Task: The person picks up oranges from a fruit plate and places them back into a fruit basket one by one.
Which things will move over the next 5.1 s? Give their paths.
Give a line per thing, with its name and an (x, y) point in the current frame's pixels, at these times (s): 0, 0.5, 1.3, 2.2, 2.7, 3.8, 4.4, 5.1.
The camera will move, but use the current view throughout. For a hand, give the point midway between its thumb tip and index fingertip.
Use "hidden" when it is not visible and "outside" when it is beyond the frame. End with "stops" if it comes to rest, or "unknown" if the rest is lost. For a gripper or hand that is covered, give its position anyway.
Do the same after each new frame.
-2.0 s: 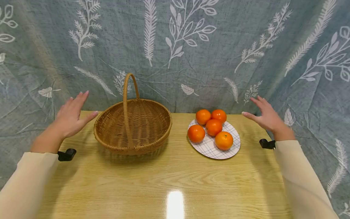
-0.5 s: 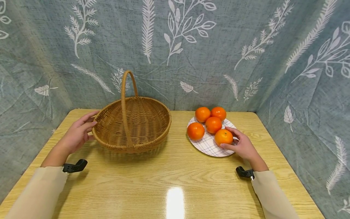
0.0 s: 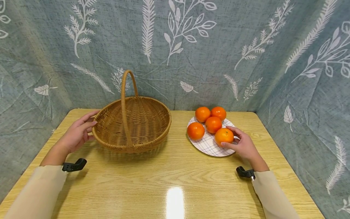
orange: (224, 137) (214, 130) (190, 121) (167, 113) (157, 104) (132, 101) (124, 110) (125, 121)
right hand: (215, 134) (206, 127) (183, 118) (160, 109) (151, 101) (125, 99) (120, 107) (121, 120)

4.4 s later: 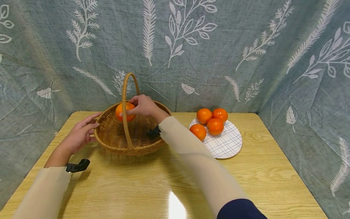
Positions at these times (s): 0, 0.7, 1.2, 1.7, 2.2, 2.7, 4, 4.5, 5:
orange: (125, 113) (127, 124) (129, 126) (144, 130) stops
right hand: (121, 109) (122, 123) (123, 125) (124, 124) (138, 114) (170, 109) (191, 130) stops

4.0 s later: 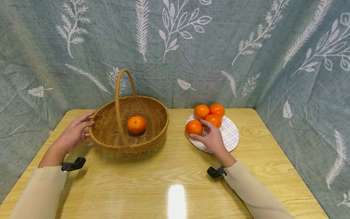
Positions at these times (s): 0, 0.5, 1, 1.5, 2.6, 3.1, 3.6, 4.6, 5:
orange: (194, 128) (194, 129) (194, 128) (190, 121) (148, 103) (130, 100) (111, 105) (110, 119) (113, 120)
right hand: (188, 127) (187, 126) (187, 126) (183, 119) (142, 101) (124, 98) (107, 105) (106, 117) (110, 122)

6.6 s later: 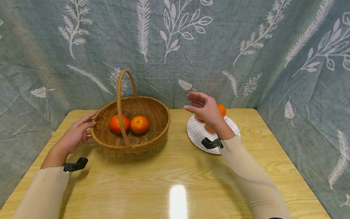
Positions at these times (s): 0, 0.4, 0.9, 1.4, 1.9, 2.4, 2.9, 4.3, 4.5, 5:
orange: (211, 127) (211, 127) (211, 127) (214, 123) (214, 122) (203, 116) (182, 109) (124, 112) (119, 117) (115, 127)
right hand: (180, 100) (205, 111) (208, 120) (206, 120) (205, 119) (195, 114) (175, 106) (120, 109) (116, 113) (111, 124)

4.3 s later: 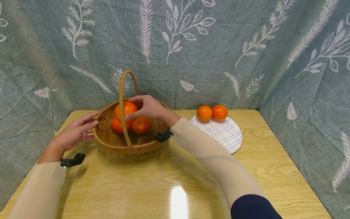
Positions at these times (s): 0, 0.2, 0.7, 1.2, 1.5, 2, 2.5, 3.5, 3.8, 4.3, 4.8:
orange: (126, 113) (121, 117) (117, 127) (121, 137) (123, 140) (127, 139) stops
right hand: (122, 110) (118, 113) (113, 125) (118, 136) (123, 136) (123, 134) (136, 115) (207, 102) (211, 107) (211, 109) (212, 110)

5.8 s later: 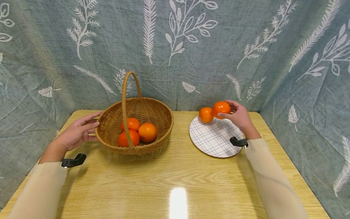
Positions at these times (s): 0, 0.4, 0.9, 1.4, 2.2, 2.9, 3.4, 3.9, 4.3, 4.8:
orange: (221, 110) (212, 110) (198, 108) (179, 105) (153, 100) (147, 104) (145, 110) (147, 115) stops
right hand: (213, 107) (204, 107) (191, 107) (172, 102) (147, 97) (140, 102) (140, 111) (140, 112) (141, 114) (143, 110)

